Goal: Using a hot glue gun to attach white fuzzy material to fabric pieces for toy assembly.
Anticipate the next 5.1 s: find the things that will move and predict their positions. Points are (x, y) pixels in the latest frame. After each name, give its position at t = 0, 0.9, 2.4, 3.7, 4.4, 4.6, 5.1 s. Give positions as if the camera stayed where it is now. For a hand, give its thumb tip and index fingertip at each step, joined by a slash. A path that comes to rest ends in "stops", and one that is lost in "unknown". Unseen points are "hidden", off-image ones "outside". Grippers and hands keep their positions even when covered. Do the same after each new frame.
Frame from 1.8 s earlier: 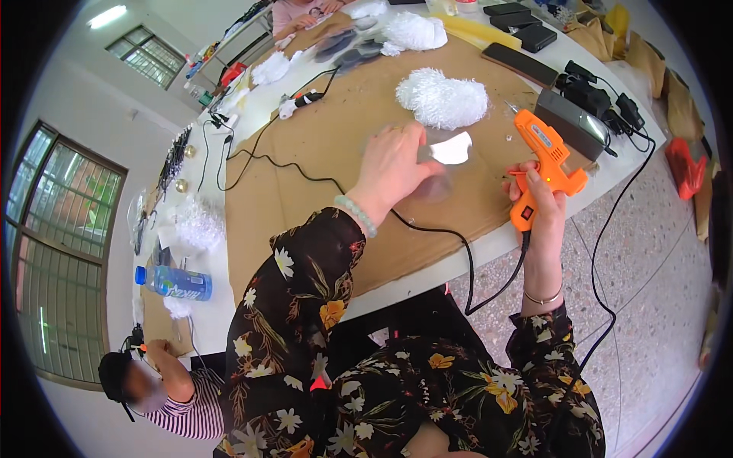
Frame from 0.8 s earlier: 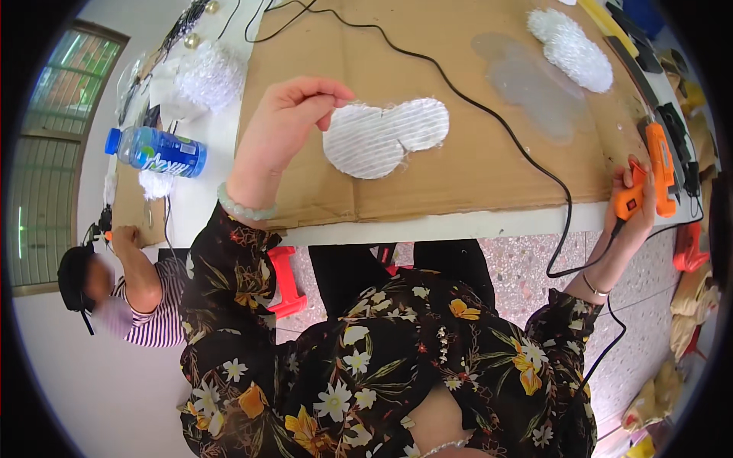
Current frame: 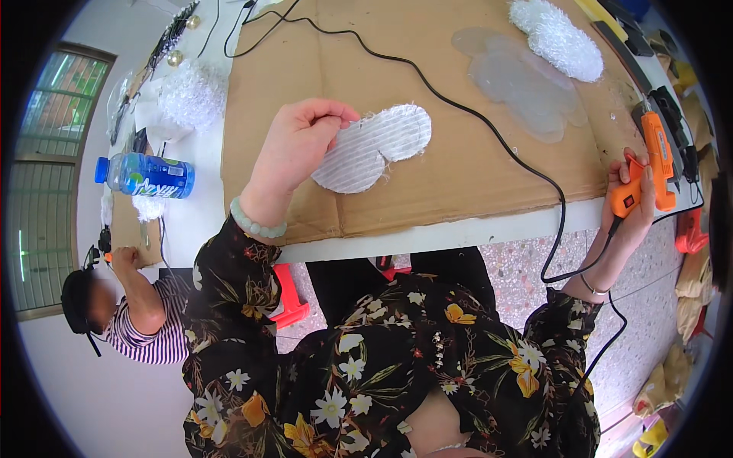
orange hot glue gun: (653, 163) (649, 168) (650, 166) (439, 120) (426, 129) (423, 130) (381, 82)
left hand: (337, 120)/(353, 119) (330, 132)/(343, 124) (298, 135)/(308, 123) (368, 222)/(374, 180) (355, 224)/(358, 183) stops
right hand: (648, 172)/(641, 152) (644, 176)/(638, 155) (642, 175)/(637, 146) (424, 155)/(425, 132) (416, 167)/(417, 146) (412, 168)/(412, 146) (381, 127)/(378, 104)

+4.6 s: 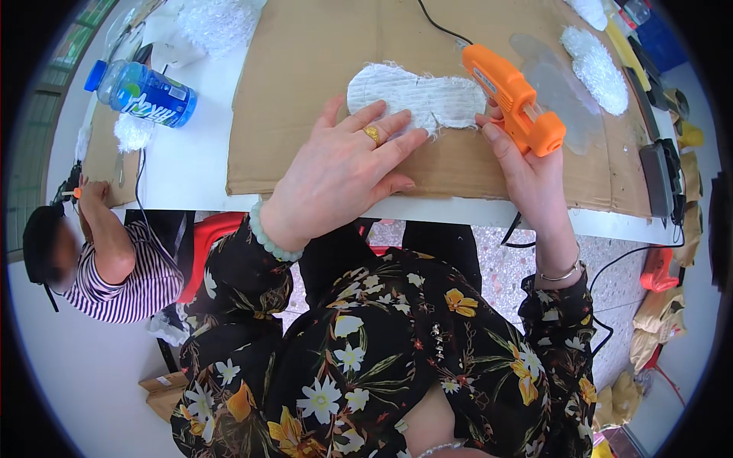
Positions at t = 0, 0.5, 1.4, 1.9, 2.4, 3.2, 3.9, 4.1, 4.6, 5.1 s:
orange hot glue gun: (512, 97) (494, 30) (422, 30) (472, 25) (512, 40) (453, 56) (474, 55) (475, 80) (446, 74) (436, 76)
white ribbed fabric piece: (416, 98) (414, 96) (406, 94) (440, 103) (439, 95) (397, 94) (404, 96) (407, 100) (402, 104) (394, 109)
left hand: (401, 182)/(422, 131) (401, 180)/(425, 132) (403, 183)/(426, 136) (431, 182)/(446, 143) (421, 174)/(440, 131) (403, 171)/(417, 135) (390, 137)/(395, 127) (394, 140)/(396, 129) (384, 141)/(390, 136) (375, 150)/(382, 138)
right hand: (490, 133)/(493, 110) (480, 76)/(478, 51) (414, 65)/(420, 60) (455, 64)/(454, 53) (500, 79)/(498, 62) (432, 84)/(425, 72) (466, 100)/(456, 88) (472, 117)/(474, 109) (442, 100)/(451, 101) (432, 103)/(441, 103)

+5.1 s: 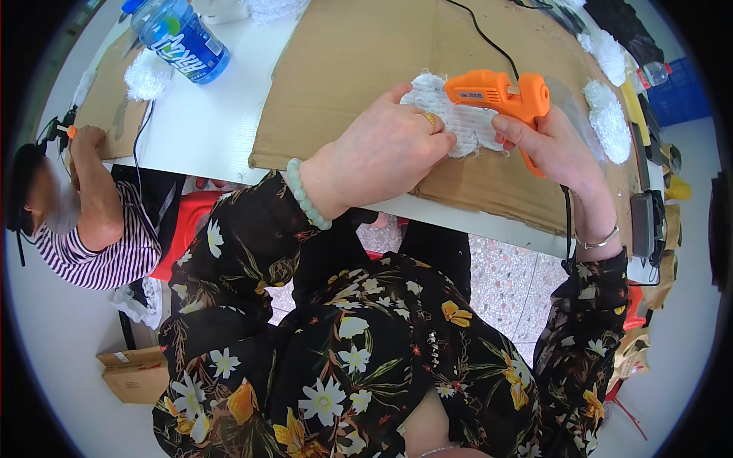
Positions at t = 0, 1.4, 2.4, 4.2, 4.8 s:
orange hot glue gun: (502, 97) (512, 115) (502, 103) (532, 117) (557, 127)
white ribbed fabric piece: (458, 117) (451, 129) (453, 129) (455, 118) (475, 116)
left hand: (430, 151)/(441, 142) (420, 154)/(424, 152) (424, 155)/(424, 155) (429, 147)/(438, 141) (443, 137)/(447, 139)
right hand: (496, 121)/(497, 122) (509, 138)/(511, 130) (498, 125)/(517, 138) (531, 144)/(533, 128) (557, 150)/(558, 131)

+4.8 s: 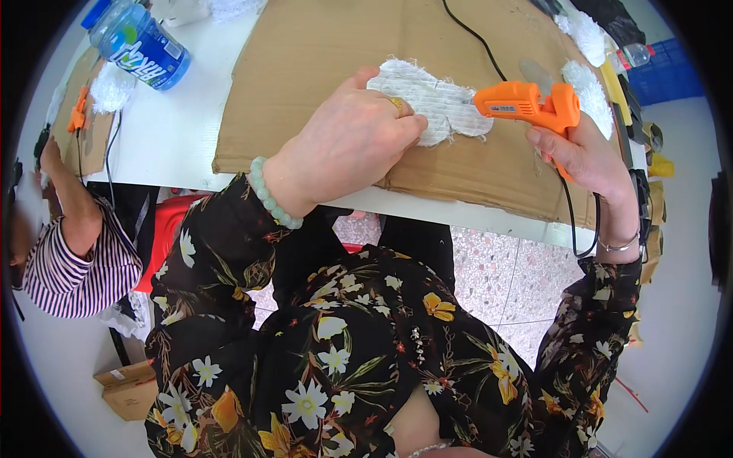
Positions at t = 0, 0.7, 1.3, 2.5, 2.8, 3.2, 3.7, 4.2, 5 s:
orange hot glue gun: (527, 108) (545, 106) (533, 102) (556, 48) (540, 68) (535, 60) (538, 60) (547, 69) (552, 73)
white ribbed fabric piece: (431, 103) (444, 99) (444, 100) (440, 100) (454, 94) (448, 91) (444, 90) (467, 97) (486, 102)
left hand: (396, 130)/(401, 132) (412, 123)/(417, 125) (415, 123)/(418, 126) (410, 131)/(415, 128) (434, 127)/(438, 119) (423, 50)/(427, 40) (426, 53)/(416, 45) (443, 75)/(441, 69) (470, 114)/(471, 82)
right hand: (528, 133)/(529, 112) (545, 132)/(545, 116) (535, 130)/(538, 114) (553, 59)/(524, 68) (535, 63)/(500, 65) (531, 53)/(495, 54) (537, 52)/(497, 53) (544, 63)/(511, 62) (549, 67)/(515, 69)

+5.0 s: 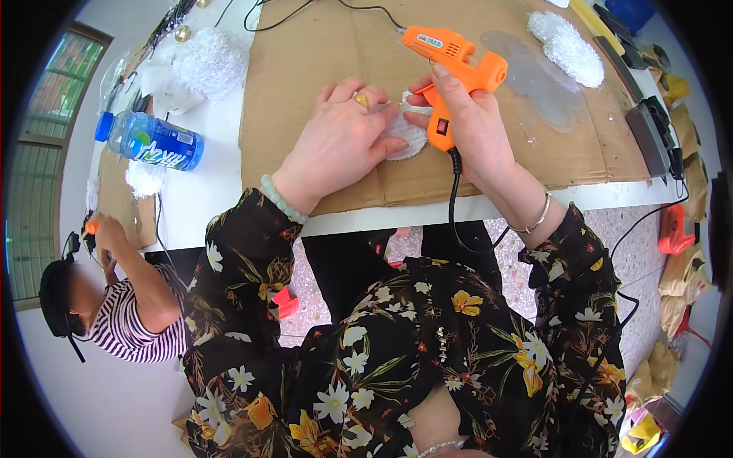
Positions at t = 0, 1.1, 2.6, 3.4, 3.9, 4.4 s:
orange hot glue gun: (454, 68) (485, 51) (503, 62) (559, 97) stops
white ribbed fabric piece: (404, 126) (396, 118) (435, 111) (475, 144) (467, 145) (443, 144)
left hand: (399, 140)/(392, 110) (367, 73)/(371, 69) (437, 130)/(436, 89) (447, 101)/(445, 78) (423, 108)/(407, 99) (411, 135)/(389, 131)
right hand: (442, 65)/(421, 81) (478, 51)/(452, 57) (494, 56)/(470, 67) (555, 90)/(529, 96) (555, 94)/(529, 100) (554, 99)/(527, 100)

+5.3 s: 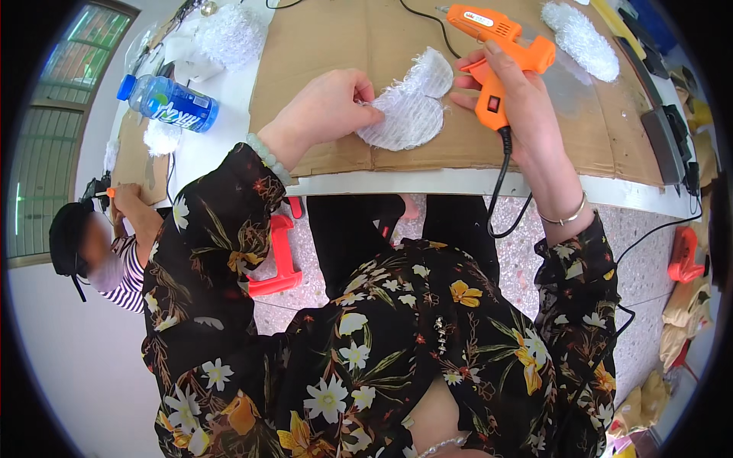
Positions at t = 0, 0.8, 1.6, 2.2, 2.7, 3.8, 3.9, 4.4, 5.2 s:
orange hot glue gun: (499, 48) (403, 130) (367, 122) (366, 126) (364, 138) (377, 144) (370, 142) (363, 136) (356, 123)
white ribbed fabric piece: (409, 106) (356, 124) (358, 135) (354, 136) (352, 132) (348, 132) stops
left hand: (377, 117)/(365, 106) (308, 140)/(307, 120) (320, 110)/(319, 105) (315, 109)/(315, 105) (313, 110)/(313, 106) (310, 112)/(313, 112) stops
right hand: (494, 47)/(472, 57) (408, 166)/(411, 151) (363, 145)/(376, 146) (362, 154)/(380, 151) (361, 164)/(381, 160) (377, 177)/(393, 158) (372, 172)/(388, 159) (363, 163)/(379, 153) (353, 148)/(371, 140)

